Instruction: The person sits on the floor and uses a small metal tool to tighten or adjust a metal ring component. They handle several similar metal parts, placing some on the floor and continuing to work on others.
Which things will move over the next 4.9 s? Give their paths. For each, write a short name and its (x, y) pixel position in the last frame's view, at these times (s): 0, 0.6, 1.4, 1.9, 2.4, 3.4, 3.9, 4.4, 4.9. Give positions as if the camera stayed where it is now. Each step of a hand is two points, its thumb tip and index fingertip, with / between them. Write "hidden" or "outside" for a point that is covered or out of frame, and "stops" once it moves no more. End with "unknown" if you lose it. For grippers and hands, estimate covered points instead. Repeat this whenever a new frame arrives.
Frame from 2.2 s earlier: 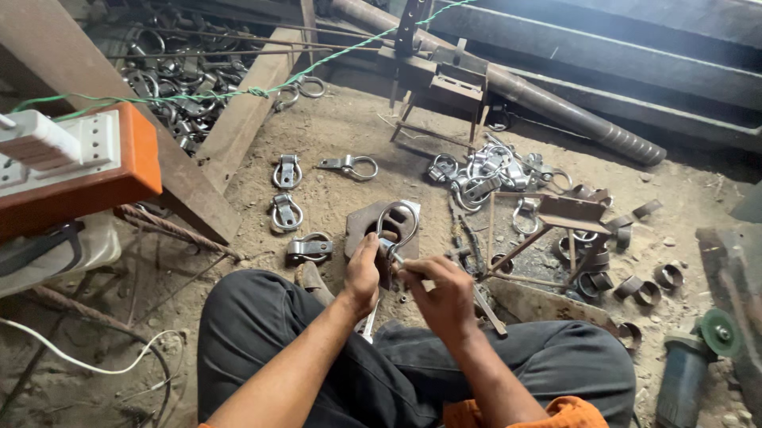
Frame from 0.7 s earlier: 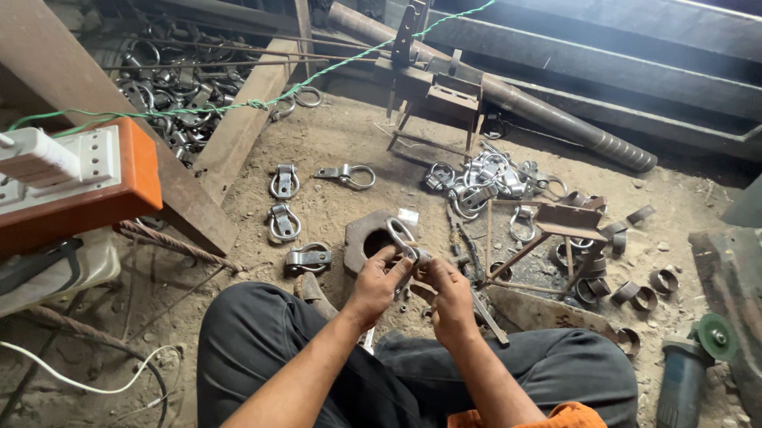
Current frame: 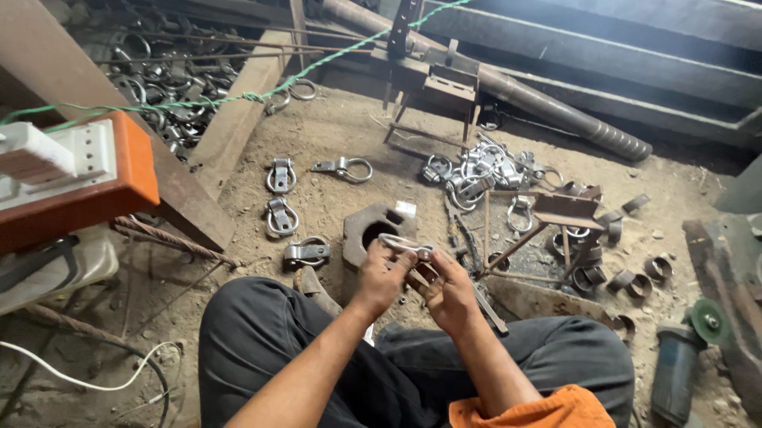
steel bow shackle with metal strap: (408, 250) (397, 248) (392, 254) (377, 248) (374, 251) (379, 260) (385, 263) (386, 260) (382, 253)
left hand: (409, 253)/(407, 251) (400, 245)/(406, 259) (377, 232)/(383, 249) (357, 230)/(375, 238) (353, 233)/(363, 248) (359, 239)/(367, 251) (363, 245)/(374, 257) (368, 239)/(377, 256) (361, 233)/(372, 251)
right hand: (439, 255)/(427, 250) (421, 259)/(408, 266) (409, 298)/(411, 295) (425, 280)/(429, 274) (413, 281)/(418, 272) (405, 275)/(408, 269) (398, 287)/(400, 276) (400, 277)/(402, 275) (424, 260)/(402, 274)

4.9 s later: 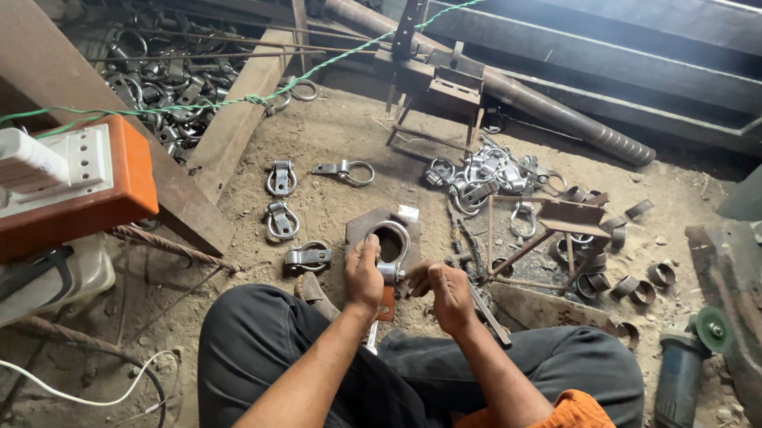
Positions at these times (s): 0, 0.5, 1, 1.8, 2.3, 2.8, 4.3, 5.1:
steel bow shackle with metal strap: (389, 258) (394, 262) (392, 255) (392, 268) (388, 265) (394, 259) (389, 255) (371, 259)
small open-end wrench: (373, 335) (373, 335) (373, 335) (373, 335) (373, 335) (373, 335) (373, 335) (429, 296)
left hand: (368, 237)/(379, 255) (375, 241)/(380, 263) (375, 237)/(388, 253) (371, 230)/(376, 259) (364, 232)/(372, 261) (370, 230)/(376, 268) (356, 226)/(371, 257) (338, 227)/(350, 255)
right hand: (435, 267)/(411, 280) (413, 273)/(412, 289) (407, 265)/(404, 282) (406, 288)/(405, 295) (402, 281)/(404, 292) (411, 270)/(406, 290) (383, 311)/(387, 304) (416, 292)/(421, 285)

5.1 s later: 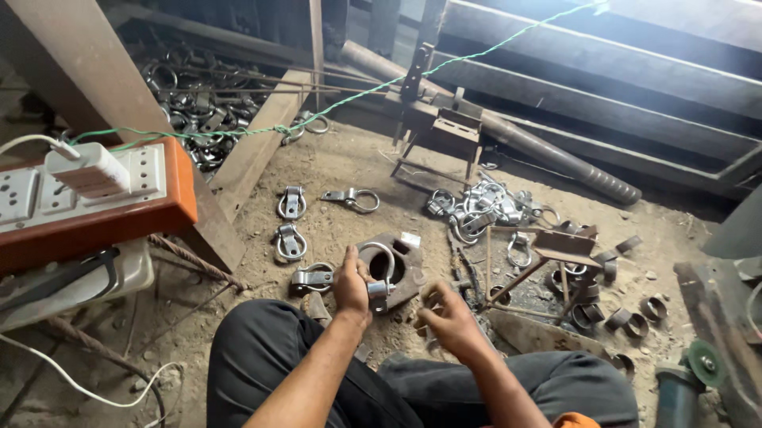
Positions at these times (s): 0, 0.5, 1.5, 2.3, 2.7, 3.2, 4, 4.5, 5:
steel bow shackle with metal strap: (377, 276) (394, 292) (383, 275) (400, 302) (396, 291) (386, 280) (388, 280) (385, 276) (391, 277)
small open-end wrench: (431, 311) (433, 320) (405, 335) (429, 315) (426, 312) (411, 313) (413, 315) (408, 334) (417, 314)
left hand: (349, 246)/(358, 271) (379, 256)/(378, 285) (352, 248)/(364, 282) (399, 264)/(388, 292) (386, 256)/(379, 285) (358, 248)/(368, 278) (360, 244)/(367, 271) (357, 248)/(369, 284) (367, 248)/(373, 286)
right hand: (419, 308)/(423, 303) (423, 329)/(423, 313) (405, 315)/(401, 309) (422, 321)/(422, 308) (414, 315)/(417, 305) (404, 310)/(399, 308) (411, 310)/(400, 319) (407, 310)/(395, 320) (410, 311)/(407, 322)

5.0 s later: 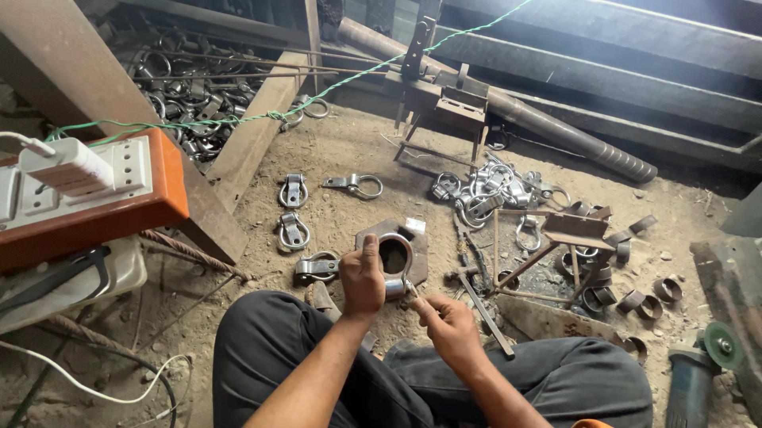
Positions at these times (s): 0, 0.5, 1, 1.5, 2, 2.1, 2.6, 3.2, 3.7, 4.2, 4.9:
steel bow shackle with metal strap: (395, 267) (395, 270) (402, 283) (393, 274) (390, 269) (390, 269) (389, 267) (413, 287) (387, 284) (397, 279) (389, 279)
small open-end wrench: (423, 306) (429, 298) (432, 304) (419, 304) (413, 307) (413, 307) (437, 304) (440, 319) (420, 319) (427, 304) (430, 300)
left hand: (369, 238)/(376, 277) (372, 235)/(375, 261) (396, 246)/(392, 271) (364, 238)/(371, 272) (358, 238)/(368, 273) (358, 237)/(369, 274) (358, 236)/(372, 271) (405, 269)/(394, 291) (355, 239)/(364, 277) (379, 239)/(387, 264) (368, 242)/(396, 247)
right hand: (416, 302)/(412, 313) (423, 296)/(417, 293) (421, 308)/(420, 297) (414, 302)/(407, 299) (412, 304)/(400, 304) (413, 303)/(401, 305) (409, 308)/(412, 299) (421, 314)/(424, 323) (419, 317)/(409, 320) (424, 302)/(424, 304) (425, 299)/(429, 305)

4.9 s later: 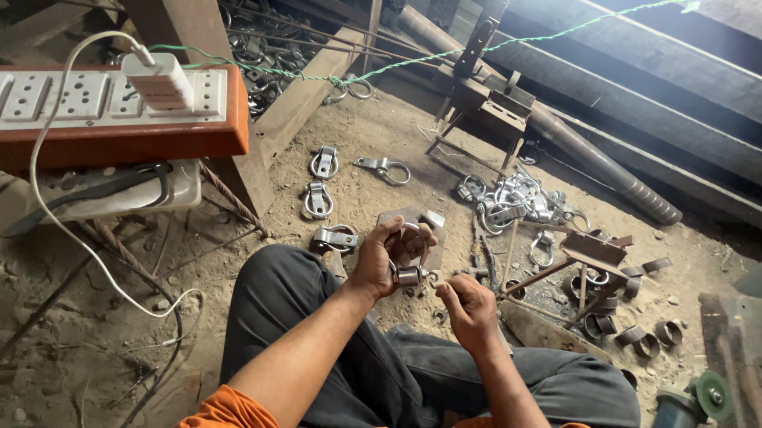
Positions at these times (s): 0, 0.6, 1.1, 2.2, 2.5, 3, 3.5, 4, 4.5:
small open-end wrench: (443, 287) (434, 292) (438, 288) (435, 292) (431, 305) (431, 311) (450, 286) (445, 296) (437, 298)
left hand: (397, 219)/(422, 230) (403, 221)/(424, 230) (405, 217)/(428, 227) (413, 221)/(432, 235) stops
right hand: (439, 285)/(441, 291) (432, 287)/(430, 304) (438, 285)/(431, 296) (438, 291)/(425, 286) (437, 287)/(426, 298) (437, 300)/(429, 305) (451, 294)/(448, 279) (444, 302)/(443, 288) (438, 301)/(427, 290)

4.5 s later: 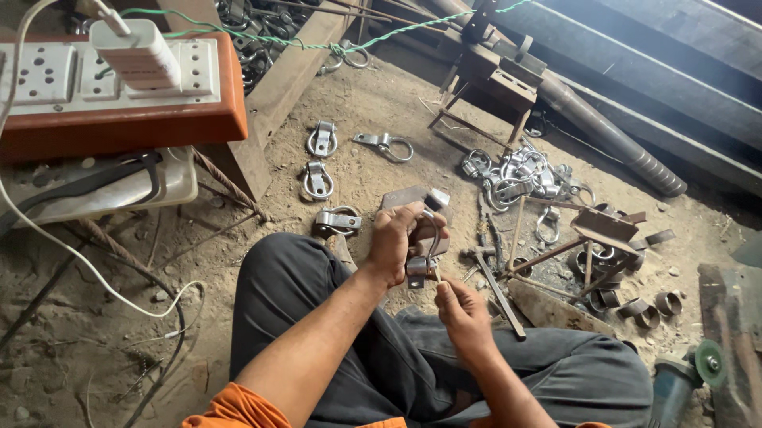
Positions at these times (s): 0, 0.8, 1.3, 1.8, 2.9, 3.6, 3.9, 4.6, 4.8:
steel bow shackle with metal strap: (423, 247) (414, 247) (404, 243) (417, 248) (437, 258) (421, 247) (415, 242) (414, 252) (415, 253)
small open-end wrench: (441, 284) (449, 289) (454, 289) (445, 275) (440, 286) (445, 280) (490, 280) (441, 281) (470, 293)
left hand: (417, 205)/(437, 219) (393, 202)/(417, 214) (381, 197)/(405, 203) (408, 204)/(431, 219) (452, 239)/(460, 246) (407, 203)/(422, 218) (399, 200)/(411, 220) (395, 205)/(427, 224) (395, 197)/(428, 233)
right hand: (441, 287)/(429, 276) (425, 293)/(422, 300) (429, 296)/(423, 303) (449, 277)/(441, 269) (441, 286)/(439, 308) (437, 288)/(445, 269) (494, 294)/(487, 274) (440, 293)/(428, 302) (475, 289)/(464, 300)

